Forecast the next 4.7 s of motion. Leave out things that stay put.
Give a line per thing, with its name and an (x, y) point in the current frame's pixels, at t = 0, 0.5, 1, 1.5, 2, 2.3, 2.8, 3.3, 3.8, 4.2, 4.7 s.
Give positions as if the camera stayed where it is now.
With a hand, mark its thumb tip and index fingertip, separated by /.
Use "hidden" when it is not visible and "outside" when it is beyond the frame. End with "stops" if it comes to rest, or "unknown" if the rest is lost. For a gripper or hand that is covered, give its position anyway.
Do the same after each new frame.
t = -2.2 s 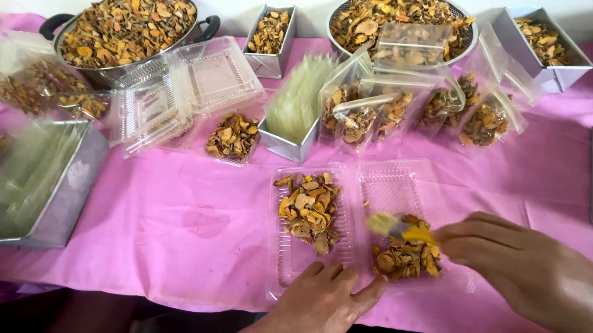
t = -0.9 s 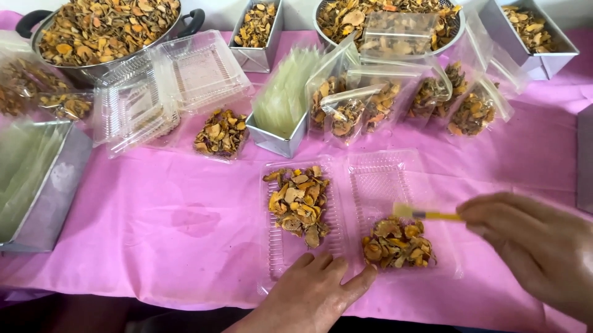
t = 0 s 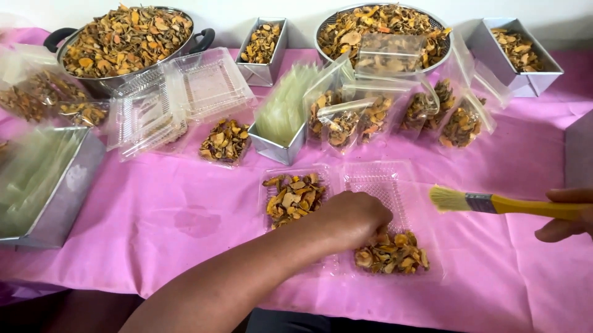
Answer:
yellow-handled paintbrush: (514, 206) (473, 192) (423, 199) (475, 169) (442, 190) (501, 156) (439, 173) (424, 177) (452, 186) (456, 198) (444, 196)
broad dried turmeric slice: hidden (362, 185) (361, 178) (361, 170) (378, 159) (379, 174) (380, 198) stops
left hand: (364, 232)/(365, 236) (357, 189)/(359, 183) (355, 183)/(357, 176) (357, 173)/(360, 165) (367, 167)/(368, 155) (372, 177)/(369, 189) (383, 248)/(383, 243) (426, 270)/(416, 257) (376, 291)/(376, 275) (344, 304)/(361, 275) (368, 285)/(363, 282)
right hand: (589, 208)/(552, 192) (542, 196)/(534, 193) (444, 215)/(446, 205) (522, 152)/(521, 160) (472, 160)/(465, 157) (544, 133)/(542, 139) (458, 171)/(464, 164) (431, 174)/(435, 167) (456, 180)/(463, 175) (462, 196)/(466, 188) (447, 197)/(450, 186)

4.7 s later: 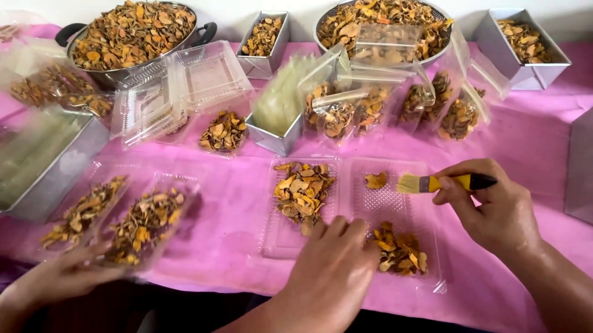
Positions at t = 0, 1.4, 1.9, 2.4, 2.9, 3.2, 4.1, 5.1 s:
yellow-handled paintbrush: (443, 183) (463, 252) (490, 201) (519, 205) (522, 209) (519, 216) (519, 223) (530, 226)
left hand: (364, 269)/(360, 267) (374, 197)/(376, 194) (373, 181)/(376, 179) (376, 202)/(372, 209) (362, 237)/(373, 244) (398, 214)/(400, 213) (373, 199)/(366, 194) (389, 242)/(399, 247)
right hand: (445, 184)/(449, 173) (485, 266)/(475, 245) (532, 188)/(521, 188) (575, 198)/(562, 190) (581, 203)/(566, 197) (576, 226)/(557, 212) (569, 210)/(552, 214) (589, 221)/(578, 218)

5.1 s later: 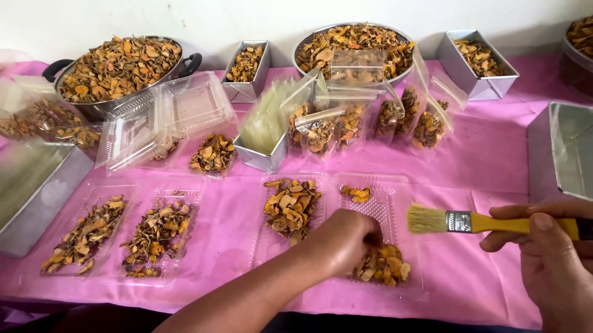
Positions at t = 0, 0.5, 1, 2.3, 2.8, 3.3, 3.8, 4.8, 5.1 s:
yellow-handled paintbrush: (495, 224) (478, 235) (438, 233) (494, 220) (500, 220) (451, 255) (454, 196) (472, 214) (485, 216)
small dried turmeric slice: hidden (375, 221) (360, 193) hidden hidden hidden hidden hidden hidden
dried turmeric slice: hidden hidden hidden hidden hidden (383, 214) (372, 190) hidden hidden
left hand: (373, 249)/(383, 254) (371, 225)/(373, 203) (365, 213)/(365, 188) (360, 209)/(363, 224) (362, 255)/(375, 253) (380, 211)/(378, 217) (367, 189)/(372, 180) (368, 236)/(375, 252) (361, 235)/(369, 242)
right hand: (542, 215)/(533, 213) (516, 224)/(479, 223) (467, 252)/(450, 235) (543, 214)/(533, 208) (551, 215)/(535, 208) (470, 265)/(453, 245) (497, 191)/(493, 193) (508, 205)/(499, 204) (529, 209)/(519, 207)

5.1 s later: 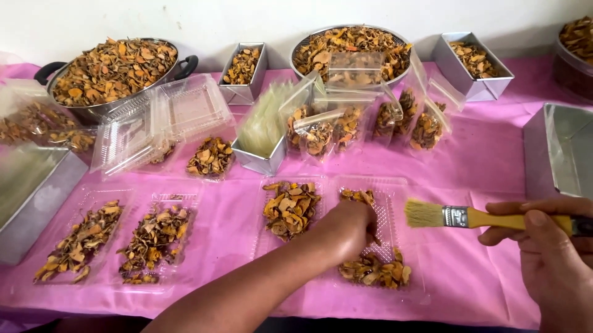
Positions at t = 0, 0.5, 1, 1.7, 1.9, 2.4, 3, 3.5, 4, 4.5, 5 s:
yellow-handled paintbrush: (489, 220) (470, 247) (454, 241) (497, 222) (503, 224) (536, 237) (536, 242) (505, 242) (474, 243) (458, 233) (504, 228)
thin dried turmeric slice: (375, 240) (382, 225) (372, 214) hidden hidden hidden hidden hidden hidden hidden hidden
dark dried turmeric slice: hidden hidden hidden hidden hidden hidden hidden (373, 235) (372, 218) (368, 221) hidden
left hand: (364, 239)/(372, 247) (376, 226)/(377, 222) (371, 218)/(373, 211) (364, 187)/(358, 202) (354, 195)/(356, 203) (364, 273)/(373, 279) (403, 288)/(396, 296) (376, 223)/(388, 224) (376, 209)/(380, 205) (374, 211)/(379, 203) (364, 192)/(363, 201)
right hand: (535, 213)/(524, 211) (493, 251)/(471, 234) (482, 242)/(467, 234) (537, 214)/(527, 216) (551, 215)/(538, 215) outside/(587, 231) outside/(587, 239) (563, 240)/(541, 242) (507, 245)/(492, 234) (486, 237)/(474, 225) (546, 221)/(518, 226)

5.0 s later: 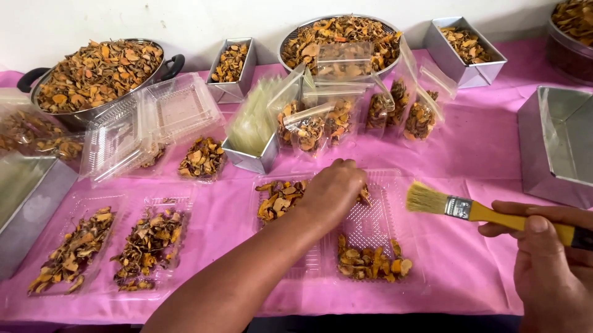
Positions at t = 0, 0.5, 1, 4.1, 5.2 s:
yellow-handled paintbrush: (493, 216) (496, 221) (498, 224) (502, 254) (453, 243)
left hand: (353, 187)/(353, 196) (376, 269)/(379, 268) (380, 276)/(388, 276) (372, 238)/(374, 243) (355, 215)/(359, 206)
right hand: (534, 207)/(507, 214) (543, 211)/(526, 219) (542, 215)/(517, 224) (568, 271)/(541, 251) (491, 237)/(473, 238)

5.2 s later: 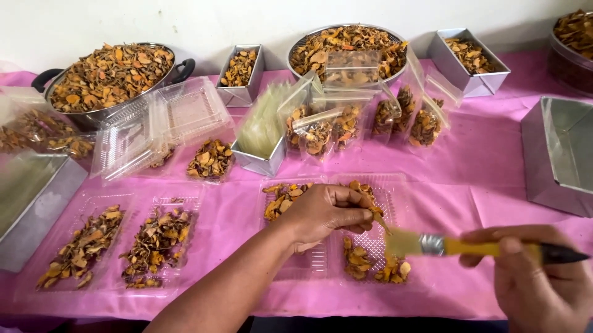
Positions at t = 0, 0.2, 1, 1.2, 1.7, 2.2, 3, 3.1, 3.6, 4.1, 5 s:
yellow-handled paintbrush: (469, 248) (461, 232) (473, 215) (459, 218) (476, 218) outside (482, 214) (481, 214) (475, 229) (509, 234) (461, 253)
long thin dried turmeric slice: (380, 221) (380, 221) (381, 216) (377, 213) (369, 200) hidden hidden hidden hidden hidden hidden
left hand: (368, 219)/(372, 210) (370, 219)/(372, 210) (373, 210)/(378, 203) (369, 206)/(374, 196) (367, 205)/(372, 193) (362, 200)/(371, 196) (339, 184)/(348, 197) (340, 183)/(342, 197) (332, 257)/(342, 263) (356, 259)/(357, 268) (352, 241)/(377, 228)
right hand: (508, 242)/(489, 243) (511, 235)/(492, 228) (513, 206)/(505, 209) (505, 226)/(498, 214) (513, 219)/(499, 210) outside/(585, 208) (515, 215)/(501, 213) (512, 215)/(489, 207) (509, 235)/(484, 215) (569, 265)/(555, 245) (493, 255)/(478, 252)

